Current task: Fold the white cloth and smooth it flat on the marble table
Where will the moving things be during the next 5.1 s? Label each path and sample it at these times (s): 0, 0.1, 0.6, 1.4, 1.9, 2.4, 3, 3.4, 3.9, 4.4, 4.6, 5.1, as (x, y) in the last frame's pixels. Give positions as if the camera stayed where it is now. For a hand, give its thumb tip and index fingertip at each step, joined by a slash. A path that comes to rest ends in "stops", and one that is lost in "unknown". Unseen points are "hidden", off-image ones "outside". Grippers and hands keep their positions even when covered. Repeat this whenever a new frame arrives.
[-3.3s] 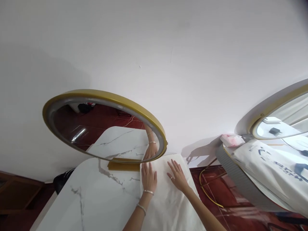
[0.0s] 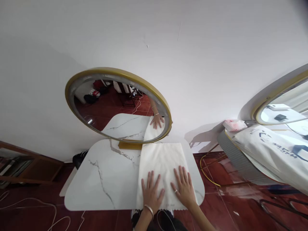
white cloth: (165, 175) (165, 175) (157, 178) (131, 176) (141, 178) (126, 178) (125, 179) (119, 177) (108, 178) (106, 174) (109, 166) (107, 179)
left hand: (161, 189)/(160, 176) (155, 176)/(154, 169) (144, 156)/(147, 151) (149, 159)/(150, 149) (144, 161)/(145, 150) (130, 160)/(131, 150) (124, 188)/(123, 173) (127, 196)/(131, 181) (117, 198)/(120, 181) (111, 156)/(111, 148) (112, 148)/(111, 142) (111, 167)/(112, 157)
right hand: (173, 183)/(175, 170) (172, 183)/(174, 170) (165, 185)/(167, 171) (140, 184)/(144, 169) (149, 184)/(152, 170) (133, 163)/(136, 153) (134, 164)/(135, 154) (132, 163)/(132, 153) (119, 163)/(119, 153) (114, 156)/(116, 146) (115, 148)/(119, 141) (115, 163)/(113, 157)

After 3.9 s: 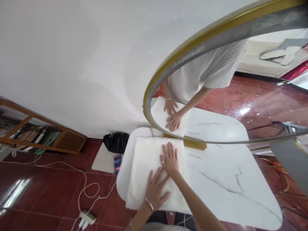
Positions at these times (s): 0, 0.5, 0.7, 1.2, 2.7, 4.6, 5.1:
white cloth: (155, 171) (151, 165) (150, 155) (154, 171) (153, 157) outside (306, 100)
left hand: (170, 194)/(171, 177) (151, 145)/(150, 136) (150, 136)/(148, 129) (154, 158)/(154, 147) (147, 165)/(145, 154) unknown
right hand: (163, 155)/(165, 145) (156, 147)/(159, 136) (154, 136)/(157, 129) (159, 155)/(156, 147) (153, 173)/(153, 160) outside/(292, 101) (261, 122)/(305, 102)

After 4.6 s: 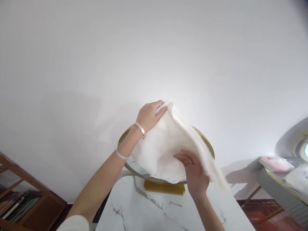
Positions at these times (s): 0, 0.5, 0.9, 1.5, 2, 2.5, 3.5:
white cloth: (173, 142) (182, 145) (180, 144) (177, 142) (176, 141) (176, 140) (172, 142)
left hand: (166, 111)/(164, 113) (177, 122)/(177, 120) (182, 124)/(173, 120) (183, 122)/(174, 122) (183, 121)/(175, 122) (182, 119)/(176, 121) (176, 122)/(178, 116)
right hand: (203, 162)/(185, 145) (179, 159)/(188, 146) (178, 156)/(188, 143) (177, 151)/(190, 141) unknown

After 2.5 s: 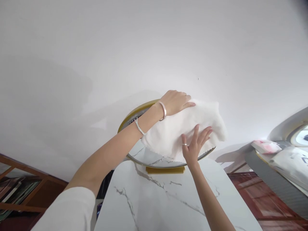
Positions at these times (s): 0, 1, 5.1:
left hand: (195, 104)/(184, 105) (189, 107)/(189, 100) unknown
right hand: (183, 135)/(198, 125) (191, 118)/(203, 106) unknown

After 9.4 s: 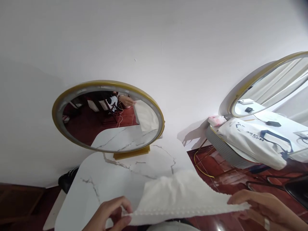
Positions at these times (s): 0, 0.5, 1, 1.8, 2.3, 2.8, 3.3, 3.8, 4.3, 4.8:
white cloth: (162, 176) (173, 182) (171, 184) (168, 180) (166, 166) (170, 167) (169, 164) (169, 153) (172, 176) (169, 176)

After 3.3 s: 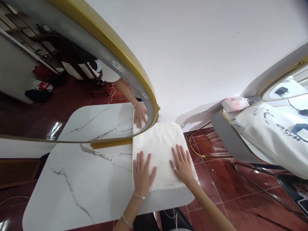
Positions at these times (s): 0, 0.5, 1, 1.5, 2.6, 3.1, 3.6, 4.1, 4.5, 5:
white cloth: (161, 157) (163, 142) (163, 172) (159, 172) (138, 178) (123, 180) (133, 176) (110, 181) (133, 178) (99, 185)
left hand: (155, 167)/(151, 154) (157, 148)/(153, 137) (157, 187)/(154, 173) (132, 146)/(134, 143) (138, 155)/(137, 144) (117, 152)/(110, 142) (128, 152)/(132, 143) (107, 156)/(109, 146) (135, 160)/(139, 151) (92, 192)/(92, 177)
right hand: (171, 160)/(172, 148) (169, 131)/(172, 124) (175, 177)/(178, 163) (172, 173)/(174, 161) (147, 180)/(150, 167) (128, 154)/(130, 141) (140, 152)/(140, 141) (119, 164)/(109, 154) (140, 180)/(138, 170) (107, 185)/(102, 175)

